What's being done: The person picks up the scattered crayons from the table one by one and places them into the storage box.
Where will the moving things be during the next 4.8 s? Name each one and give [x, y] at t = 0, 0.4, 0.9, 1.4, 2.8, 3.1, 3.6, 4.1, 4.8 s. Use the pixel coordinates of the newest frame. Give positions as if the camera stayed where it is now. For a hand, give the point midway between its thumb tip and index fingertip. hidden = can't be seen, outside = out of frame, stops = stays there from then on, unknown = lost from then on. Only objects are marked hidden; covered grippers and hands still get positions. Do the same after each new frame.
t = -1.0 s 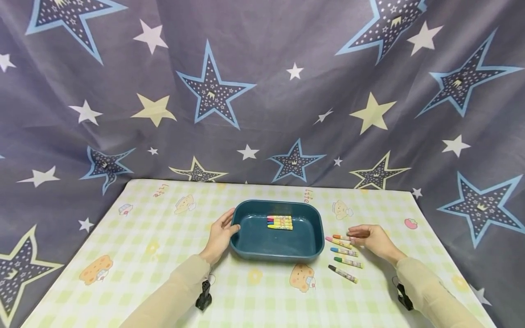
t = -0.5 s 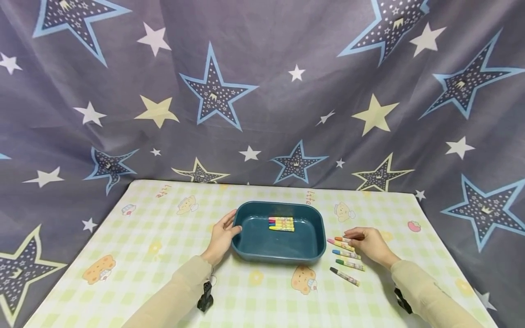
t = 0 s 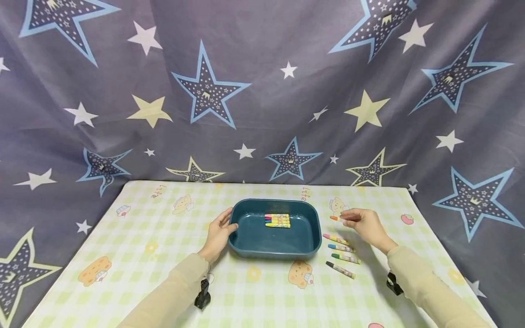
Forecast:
orange crayon: [340, 220] [314, 212] [277, 227] [279, 235] stops
pink crayon: [336, 240] [336, 240] [336, 240] [336, 240] [336, 240] [336, 240] [336, 240] [335, 238] [327, 210]
right hand: [334, 218] [307, 210] [272, 224] [271, 232] [311, 210] [324, 224] [326, 236] [325, 234] [319, 208]

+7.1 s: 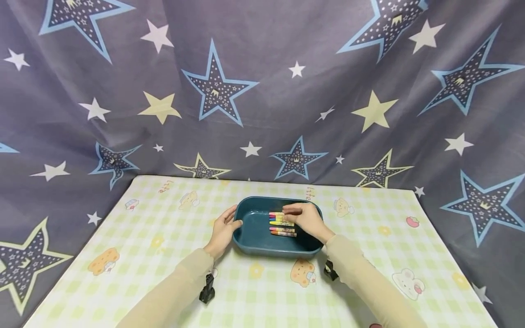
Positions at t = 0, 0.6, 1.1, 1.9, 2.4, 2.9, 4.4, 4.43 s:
light blue crayon: [344, 248] [344, 248] [344, 248] [341, 242] [328, 221] [292, 220] [280, 225] [280, 225]
right hand: [276, 212] [319, 215] [334, 239] [333, 239] [321, 220] [285, 218] stops

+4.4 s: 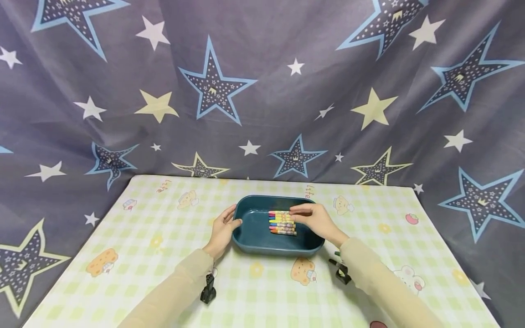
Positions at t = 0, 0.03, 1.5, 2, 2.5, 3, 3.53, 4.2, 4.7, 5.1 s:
green crayon: [347, 256] [347, 256] [345, 254] [341, 227] [300, 222] [279, 234] [281, 246] stops
right hand: [283, 213] [285, 213] [333, 249] [328, 224] [289, 218] [267, 229] [269, 228] [276, 217] [312, 230] [327, 245]

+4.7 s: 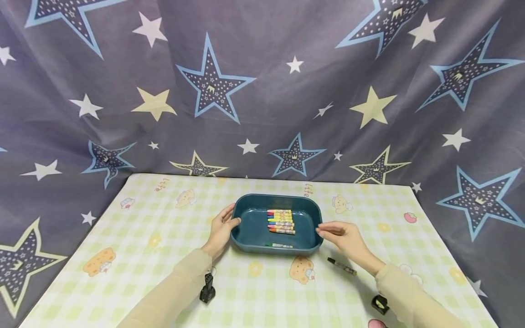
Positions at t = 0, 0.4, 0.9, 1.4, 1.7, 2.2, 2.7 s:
black crayon: [342, 266] [342, 266] [339, 263] [339, 263] [340, 262] [338, 233] [296, 225]
right hand: [310, 229] [326, 244] [326, 258] [327, 259] [327, 258] [326, 230] [288, 221]

